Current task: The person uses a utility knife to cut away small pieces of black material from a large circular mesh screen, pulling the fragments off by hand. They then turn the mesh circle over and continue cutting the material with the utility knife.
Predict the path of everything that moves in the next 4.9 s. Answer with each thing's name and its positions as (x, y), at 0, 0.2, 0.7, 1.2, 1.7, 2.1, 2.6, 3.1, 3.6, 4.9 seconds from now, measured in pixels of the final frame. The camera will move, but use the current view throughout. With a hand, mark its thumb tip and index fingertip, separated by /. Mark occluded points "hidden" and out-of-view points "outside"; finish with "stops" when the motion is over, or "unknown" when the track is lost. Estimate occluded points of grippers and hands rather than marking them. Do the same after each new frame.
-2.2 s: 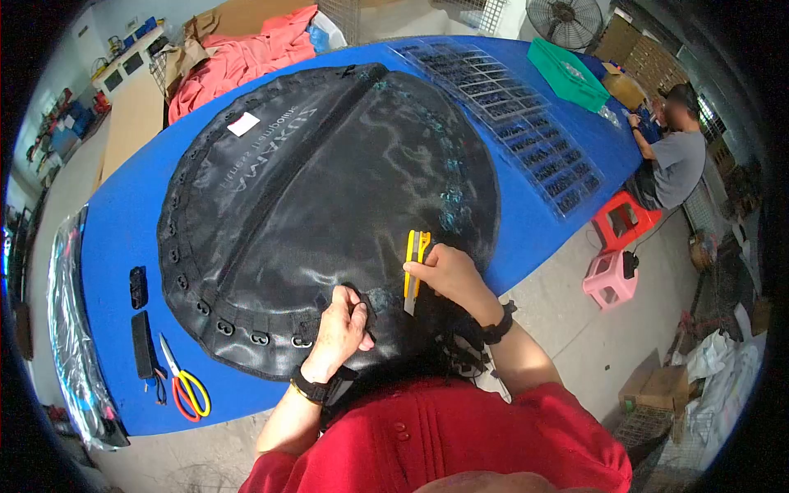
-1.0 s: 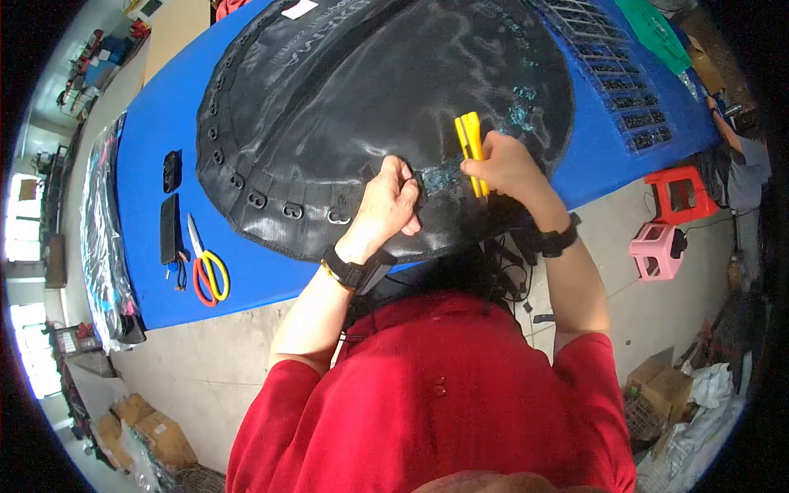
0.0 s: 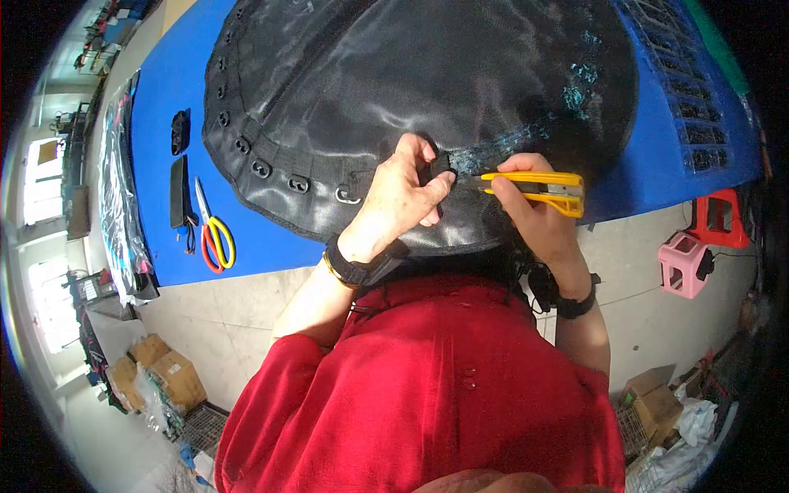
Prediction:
yellow utility knife: (530, 187) (532, 190) (517, 185) (515, 191) (520, 191) (515, 181) (513, 183) (515, 188) (522, 185) (510, 181)
right hand: (498, 181)/(507, 165) (501, 181)/(504, 169) (487, 179)/(486, 159) (484, 183)/(485, 171) (490, 179)/(490, 168) (484, 167)/(482, 155) (479, 170)/(480, 159) (482, 179)/(483, 174) (492, 171)/(491, 162) (479, 167)/(482, 153)

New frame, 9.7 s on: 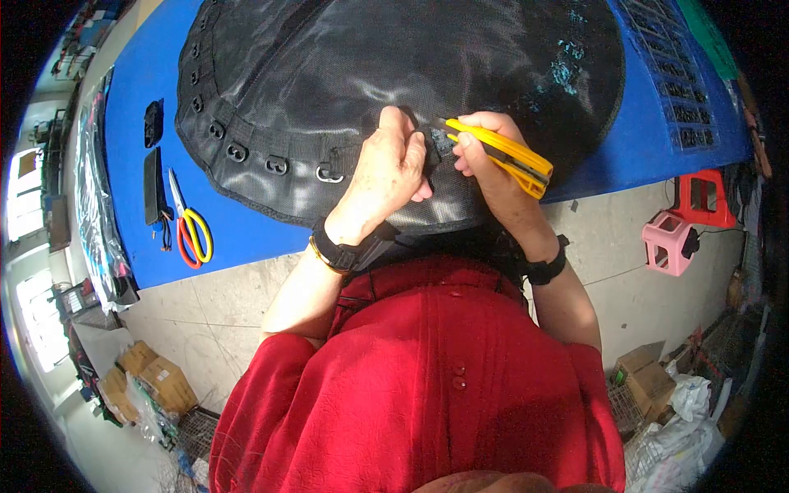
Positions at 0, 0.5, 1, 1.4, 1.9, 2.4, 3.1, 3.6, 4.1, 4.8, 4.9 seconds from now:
yellow utility knife: (499, 149) (501, 153) (511, 150) (510, 147) (513, 146) (518, 146) (519, 146) (517, 142) (517, 141) (649, 250) (655, 278)
small black webbing piece: hidden (419, 151) (415, 155) (404, 158) (374, 160) (323, 172) (416, 169) (407, 174) (388, 187) (457, 219) (483, 223)
left hand: (421, 134)/(412, 136) (419, 135)/(409, 138) (401, 144)/(393, 147) (391, 148)/(384, 151) (358, 149)/(350, 150) (309, 162)/(300, 162) (424, 170)/(411, 158) (411, 175)/(398, 167) (382, 181)/(374, 186) (470, 207)/(461, 202) (497, 215)/(490, 210)
right hand: (464, 140)/(465, 123) (466, 143)/(467, 127) (477, 135)/(477, 120) (480, 131)/(478, 119) (484, 129)/(482, 116) (489, 130)/(487, 115) (493, 130)/(493, 114) (490, 128)/(491, 112) (490, 129)/(490, 114) (649, 231)/(643, 211) (656, 262)/(652, 241)

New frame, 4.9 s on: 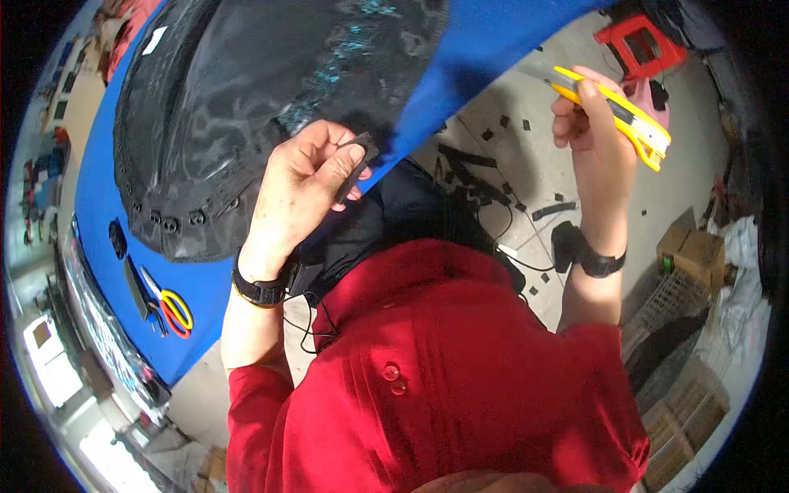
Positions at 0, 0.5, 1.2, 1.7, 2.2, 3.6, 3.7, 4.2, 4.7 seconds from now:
yellow utility knife: (607, 107) (657, 169) (652, 165) (639, 150) (630, 129) (359, 66) (348, 65) (353, 62) (353, 58)
large round black mesh mat: (247, 74) (247, 74) (247, 74) (247, 74) (247, 74) (235, 70) (231, 74) (230, 66) (244, 72)
small black webbing piece: (356, 165) (487, 157) hidden hidden hidden hidden hidden hidden hidden
left hand: (361, 148)/(359, 150) (492, 152)/(480, 153) (496, 131)/(491, 110) (323, 134)/(325, 127) (360, 436)/(359, 421) (223, 200)/(212, 211) (219, 201)/(209, 212) (203, 194)/(181, 190) (283, 122)/(263, 127)
right hand: (591, 85)/(573, 70) (658, 152)/(647, 131) (652, 150)/(641, 128) (635, 132)/(623, 113) (620, 105)/(605, 88) (318, 70)/(321, 61) (310, 70)/(314, 60) (319, 68)/(318, 56) (320, 62)/(320, 49)

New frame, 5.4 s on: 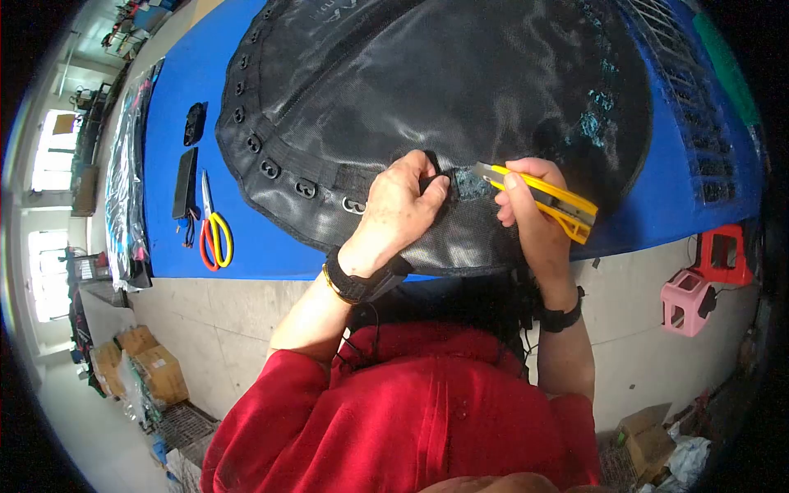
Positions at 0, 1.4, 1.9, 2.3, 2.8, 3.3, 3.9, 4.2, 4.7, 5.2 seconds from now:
yellow utility knife: (542, 196) (519, 195) (518, 197) (522, 204) stops
right hand: (511, 177)/(511, 166) (482, 182)/(485, 169) (483, 184)/(486, 173) (486, 189)/(491, 184) stops

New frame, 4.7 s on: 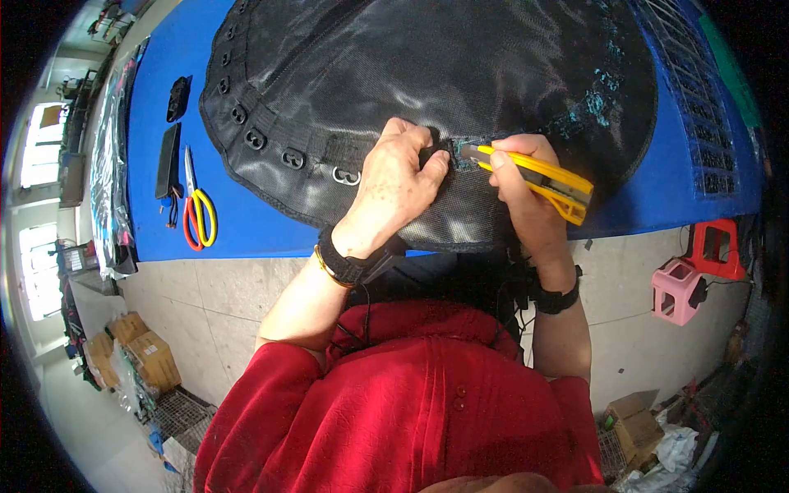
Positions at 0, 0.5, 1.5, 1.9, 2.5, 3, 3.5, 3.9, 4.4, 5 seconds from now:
yellow utility knife: (534, 176) (530, 176) (526, 170) (527, 172) (528, 168) (531, 168) (526, 162) stops
right hand: (498, 160)/(501, 152) (492, 161)/(496, 155) (491, 157)/(493, 148) (491, 156)/(495, 152) (492, 151)/(495, 142) (492, 152)/(495, 141) (489, 146)/(491, 134) (492, 146)/(494, 139) (496, 145)/(496, 134) (489, 149)/(491, 138)

